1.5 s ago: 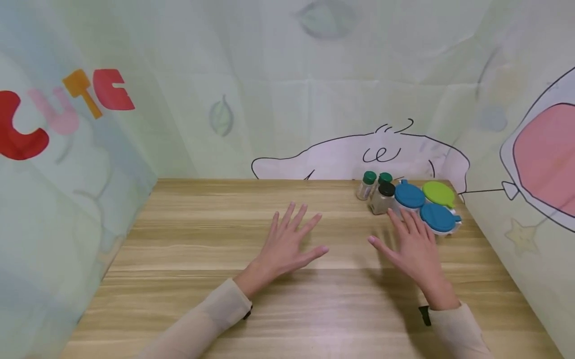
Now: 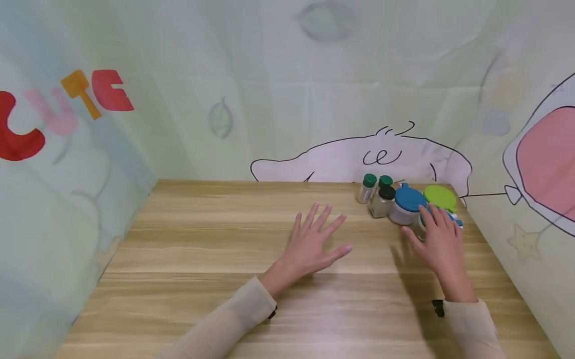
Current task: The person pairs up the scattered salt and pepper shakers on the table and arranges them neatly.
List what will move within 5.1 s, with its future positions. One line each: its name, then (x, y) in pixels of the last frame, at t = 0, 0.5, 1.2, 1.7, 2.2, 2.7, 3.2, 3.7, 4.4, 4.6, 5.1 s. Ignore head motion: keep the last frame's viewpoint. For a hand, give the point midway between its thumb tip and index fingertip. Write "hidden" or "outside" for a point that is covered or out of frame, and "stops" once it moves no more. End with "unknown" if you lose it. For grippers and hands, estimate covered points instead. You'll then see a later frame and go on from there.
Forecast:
right hand: (398, 217) (405, 216) (409, 219) stops

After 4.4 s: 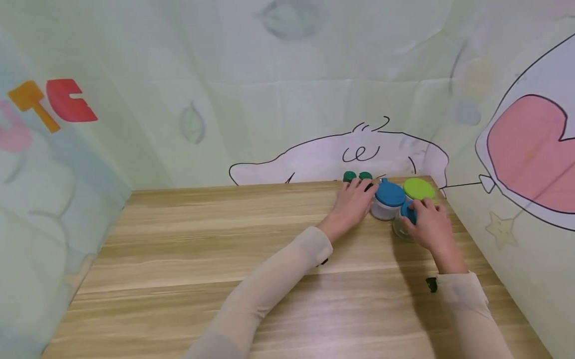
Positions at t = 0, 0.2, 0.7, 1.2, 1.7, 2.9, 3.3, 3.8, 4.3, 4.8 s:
black-capped glass shaker: (365, 194) (365, 194) (364, 196) (363, 200) (361, 202) (335, 204) (320, 202) (298, 201) (275, 203) (254, 203)
left hand: (364, 193) (364, 191) (362, 193) (362, 193) (363, 191) (334, 195) (319, 194) (297, 192) (273, 192) (251, 194)

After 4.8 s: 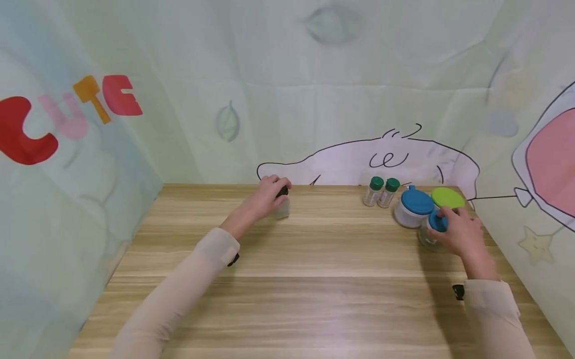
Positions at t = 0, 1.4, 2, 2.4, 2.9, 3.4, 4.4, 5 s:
black-capped glass shaker: (281, 201) (266, 202) stops
clear seasoning jar with blue lid: (440, 228) (440, 228) (438, 228) (439, 228) (438, 229) (432, 229) (373, 224) (347, 216)
left hand: (279, 192) (263, 195) (263, 194) (261, 195) (259, 198) stops
right hand: (421, 223) (425, 221) (427, 221) (427, 220) (426, 221) (418, 220) (356, 215) (331, 207)

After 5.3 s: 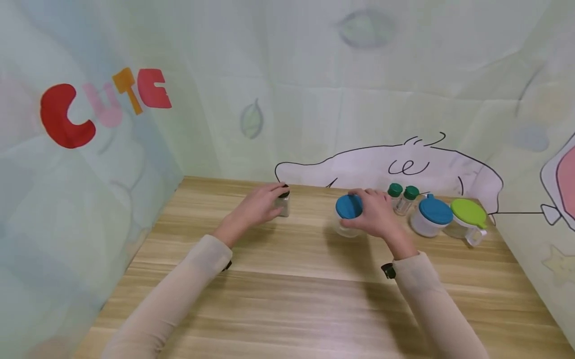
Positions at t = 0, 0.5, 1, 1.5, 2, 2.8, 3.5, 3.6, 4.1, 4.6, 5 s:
clear seasoning jar with blue lid: (349, 214) (328, 211) (318, 209) (310, 209) (306, 208) stops
right hand: (333, 206) (313, 202) (303, 201) (295, 201) (291, 200) (287, 199) (299, 201) (299, 201) (302, 205) (297, 209) (296, 207)

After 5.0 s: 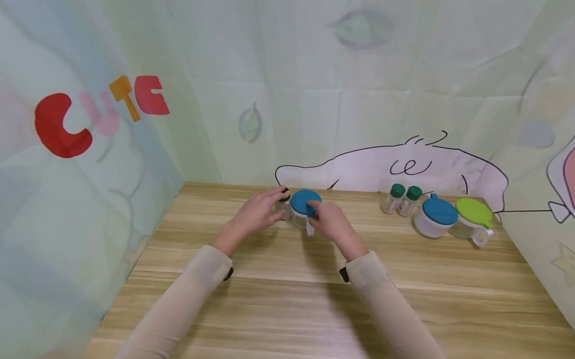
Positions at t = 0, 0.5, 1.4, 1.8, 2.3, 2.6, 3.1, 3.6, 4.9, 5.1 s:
left hand: (277, 202) (277, 202) (278, 200) (278, 198) (291, 199) (301, 201) (320, 201) (333, 204) (367, 211) (370, 210)
right hand: (296, 210) (293, 209) (295, 208) (309, 203) (340, 200) (360, 199) (390, 200) (406, 202) (421, 207) (421, 208)

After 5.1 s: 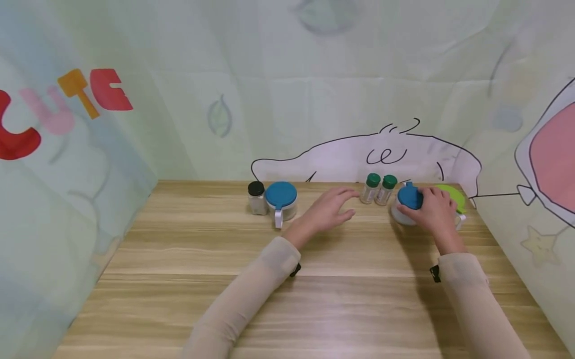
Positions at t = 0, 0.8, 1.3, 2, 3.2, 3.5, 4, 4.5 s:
green-capped glass shaker: (369, 188) (369, 188) (369, 188) (373, 188) (364, 192) (359, 194) (346, 197) (334, 201)
left hand: (346, 202) (354, 195) (362, 190) (365, 186) (360, 184) (355, 183) (342, 187) (331, 191)

